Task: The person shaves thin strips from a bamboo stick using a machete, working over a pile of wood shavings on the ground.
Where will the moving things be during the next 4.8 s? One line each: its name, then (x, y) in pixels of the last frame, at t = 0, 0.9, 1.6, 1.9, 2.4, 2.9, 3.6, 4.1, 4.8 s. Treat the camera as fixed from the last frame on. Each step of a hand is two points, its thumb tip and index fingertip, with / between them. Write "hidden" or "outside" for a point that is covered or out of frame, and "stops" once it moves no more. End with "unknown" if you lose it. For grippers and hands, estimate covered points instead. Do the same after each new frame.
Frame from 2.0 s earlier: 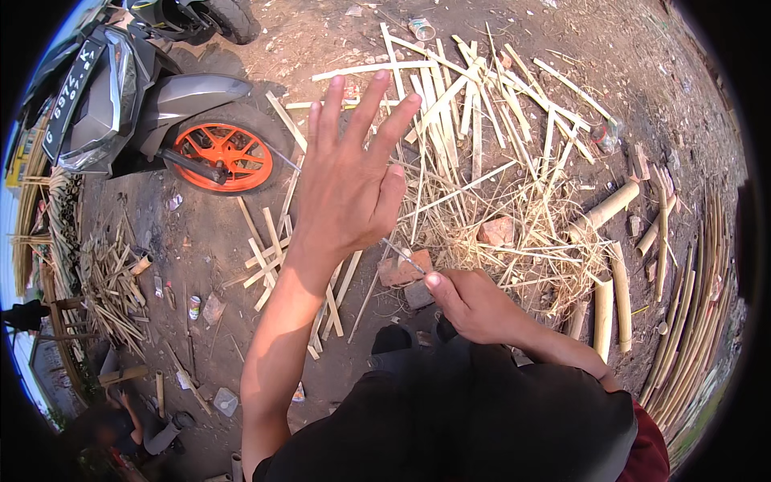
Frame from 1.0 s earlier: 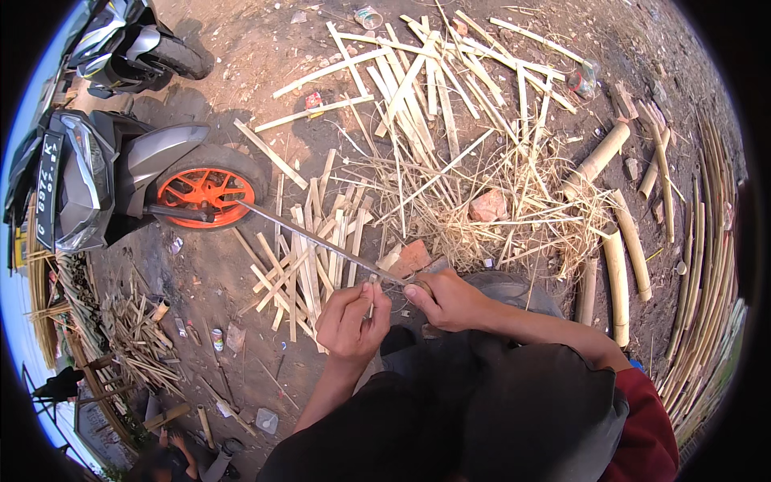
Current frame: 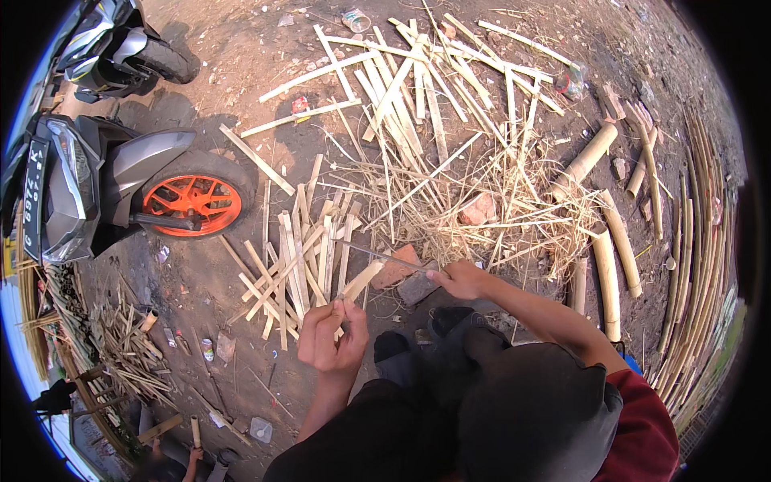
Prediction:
machete with wooden handle: (393, 259) (402, 263) (347, 267) (419, 264) (396, 249) (402, 262) (377, 255) (373, 186) (335, 205)
flat bamboo strip: (358, 283) (363, 284) (357, 280) (358, 286) (346, 286) (341, 274) (345, 266) (332, 268) (327, 264)
left hand: (345, 297)/(341, 305) (347, 305)/(341, 306) (341, 301)/(333, 308) (343, 306)/(336, 312) (329, 313)/(325, 293) (317, 292)/(326, 283) (315, 271)/(319, 285) (273, 265)/(293, 279) (297, 235)/(302, 255)
right hand: (429, 274)/(452, 287) (429, 272)/(450, 291) (398, 282)/(419, 295) (443, 275)/(469, 291) (428, 267)/(445, 294) (425, 273)/(443, 299) (401, 268)/(419, 299) (406, 219)/(413, 256) (369, 244)/(374, 279)

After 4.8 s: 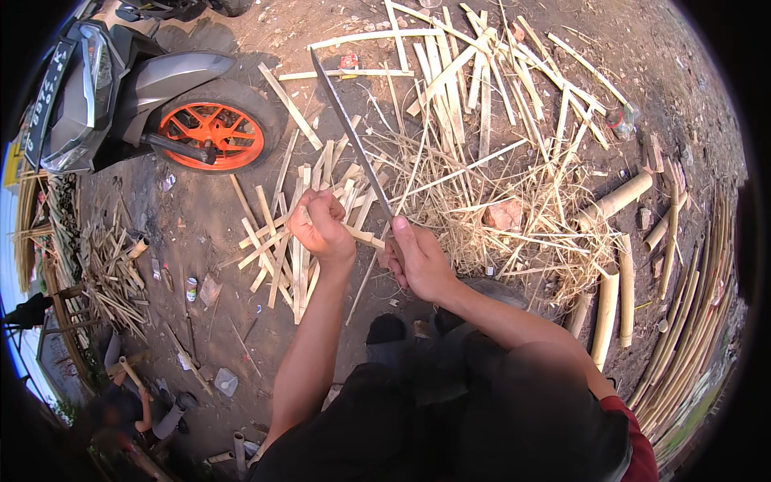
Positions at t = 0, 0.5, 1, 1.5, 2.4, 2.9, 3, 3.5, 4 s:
machete with wooden handle: (367, 169) (380, 177) (409, 156) (409, 161) (356, 245) (357, 249) (355, 245) (382, 180) (373, 198)
flat bamboo strip: (347, 230) (357, 234) (346, 234) (341, 235) (344, 242) (335, 247) (338, 243) (333, 240) (335, 246)
left hand: (320, 191)/(321, 214) (325, 177)/(326, 201) (306, 185)/(309, 207) (295, 195)/(304, 210) (292, 205)/(301, 222) (288, 209)/(299, 217) (293, 198)/(305, 213) (297, 197)/(301, 218) (291, 207)/(300, 222)
right hand: (396, 220)/(390, 258) (410, 226)/(407, 264) (425, 206)/(409, 249) (417, 220)/(399, 258) (383, 268)/(396, 303) (381, 273)/(397, 310) (380, 265)/(394, 297) (402, 223)/(402, 263) (395, 247)/(390, 286)

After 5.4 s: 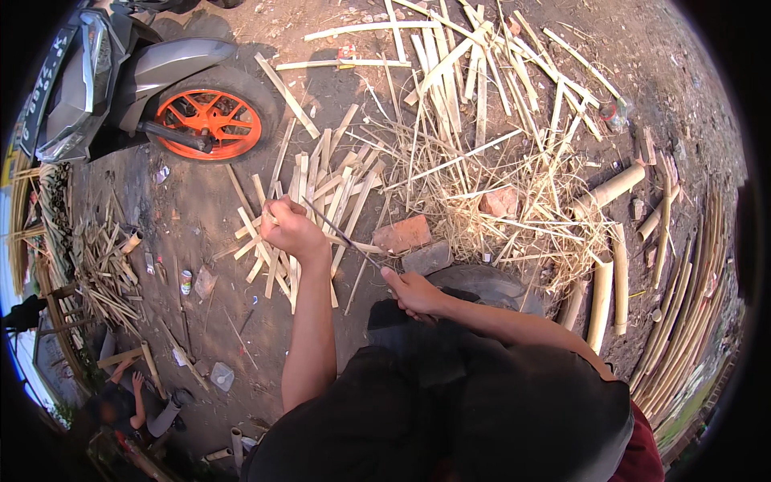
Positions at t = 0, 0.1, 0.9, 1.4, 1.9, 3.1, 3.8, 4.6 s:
machete with wooden handle: (358, 249) (366, 249) (438, 216) (390, 214) (408, 230) (400, 229) (412, 235) (367, 229)
flat bamboo strip: (331, 239) (331, 239) (365, 241) (383, 223) (388, 220) (378, 231) (363, 233) (372, 230)
left hand: (275, 201)/(287, 215) (276, 205)/(288, 214) (323, 215)/(339, 241) (341, 212)/(363, 231) (340, 210)/(362, 230) (320, 226)/(351, 242) (292, 226)/(326, 240) (301, 234)/(328, 233)
right hand: (384, 268)/(401, 300) (387, 268)/(404, 300) (449, 225)/(456, 258) (425, 236)/(438, 266) (434, 246)/(453, 269) (430, 250)/(445, 274) (440, 253)/(458, 272) (414, 253)/(427, 274)

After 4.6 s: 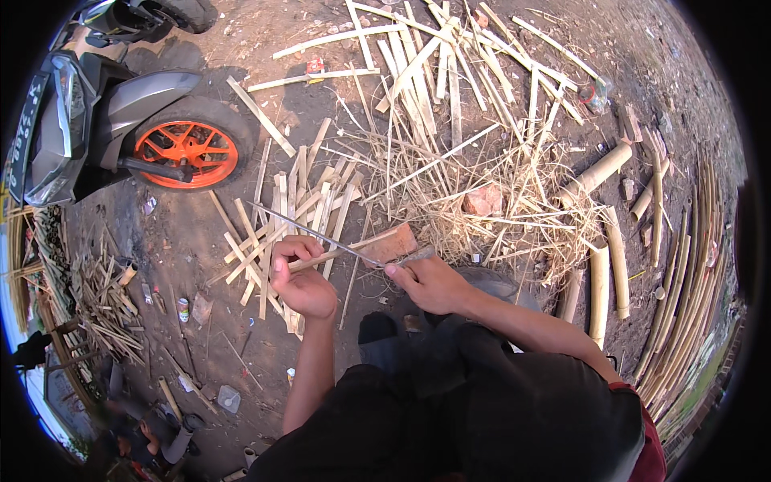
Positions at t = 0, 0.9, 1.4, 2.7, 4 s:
machete with wooden handle: (343, 247) (361, 264) (335, 277) (387, 246) (401, 246)
flat bamboo strip: (342, 251) (370, 264) (358, 264) (337, 254) (339, 253)
left hand: (272, 262)/(300, 257) (365, 307)/(338, 291) (335, 292)/(318, 289) (286, 270)/(273, 272) (304, 264)/(287, 264)
right hand: (391, 267)/(410, 285) (408, 278)/(430, 299) (393, 295)/(417, 311) (418, 265)/(435, 286) (426, 259)/(445, 280)

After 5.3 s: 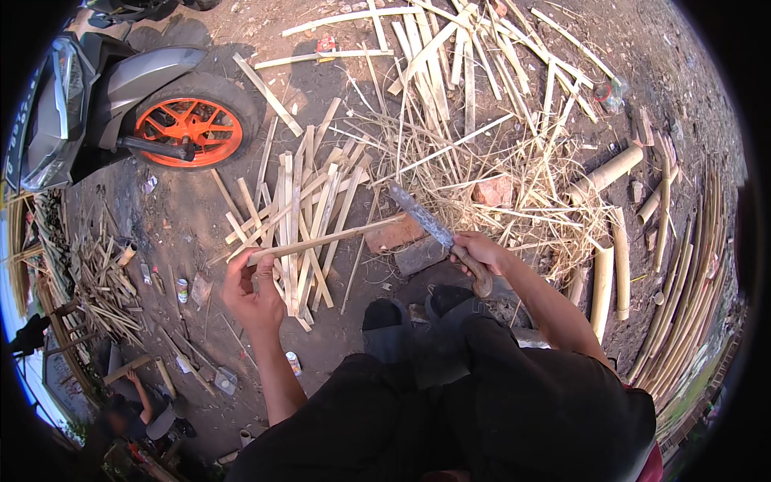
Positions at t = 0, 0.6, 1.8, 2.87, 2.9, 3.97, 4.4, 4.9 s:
machete with wooden handle: (437, 231) (398, 248) (422, 249) (405, 261) (405, 269) (412, 274) (422, 252) (422, 247)
flat bamboo strip: (328, 239) (326, 239) (335, 241) (337, 249) (337, 254) (341, 267) (343, 259) (347, 251)
left hand: (267, 256)/(255, 249) (263, 253)/(251, 246) (283, 253)/(277, 247) (286, 263)/(281, 259) (284, 264)/(279, 259) (304, 271)/(298, 263) (306, 274)/(297, 269) (316, 269)/(307, 263)
right hand: (456, 237)/(452, 248) (421, 257)/(420, 269) (430, 255)/(429, 266) (422, 273)/(416, 285) (421, 277)/(414, 289) (427, 279)/(422, 289) (431, 255)/(429, 265) (434, 253)/(430, 266)

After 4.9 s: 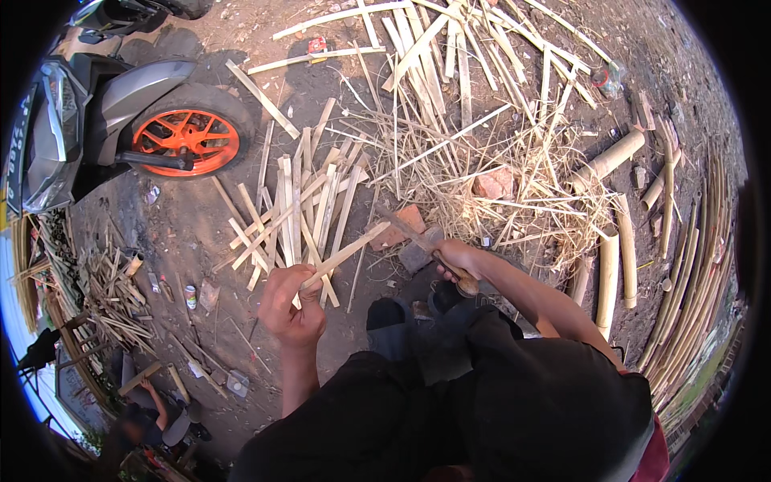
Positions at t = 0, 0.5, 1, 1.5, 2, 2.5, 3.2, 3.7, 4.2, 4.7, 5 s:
machete with wooden handle: (424, 243) (378, 256) (401, 260) (410, 266) (401, 260) (389, 268) (397, 264) (394, 268) (400, 247) (405, 151) (354, 171)
flat bamboo strip: (343, 254) (334, 257) (330, 268) (325, 270) (332, 271) (327, 271) (329, 276) (325, 275) (339, 274) (400, 228) (356, 181)
left hand: (313, 274)/(304, 268) (301, 279)/(295, 278) (302, 277)/(291, 270) (297, 283)/(287, 278) (302, 285)/(293, 278) (294, 284)/(284, 279) (302, 289)/(293, 282) (299, 286)/(291, 278) (311, 283)/(303, 278) (397, 325)/(407, 321) (295, 181)/(324, 167)
right hand: (436, 249)/(432, 262) (408, 265)/(407, 283) (418, 268)/(419, 283) (419, 270)/(416, 284) (413, 264)/(410, 277) (403, 278)/(403, 291) (407, 271)/(403, 283) (404, 270)/(404, 284) (406, 253)/(405, 271) (393, 211)/(399, 193) (383, 267)/(377, 230)

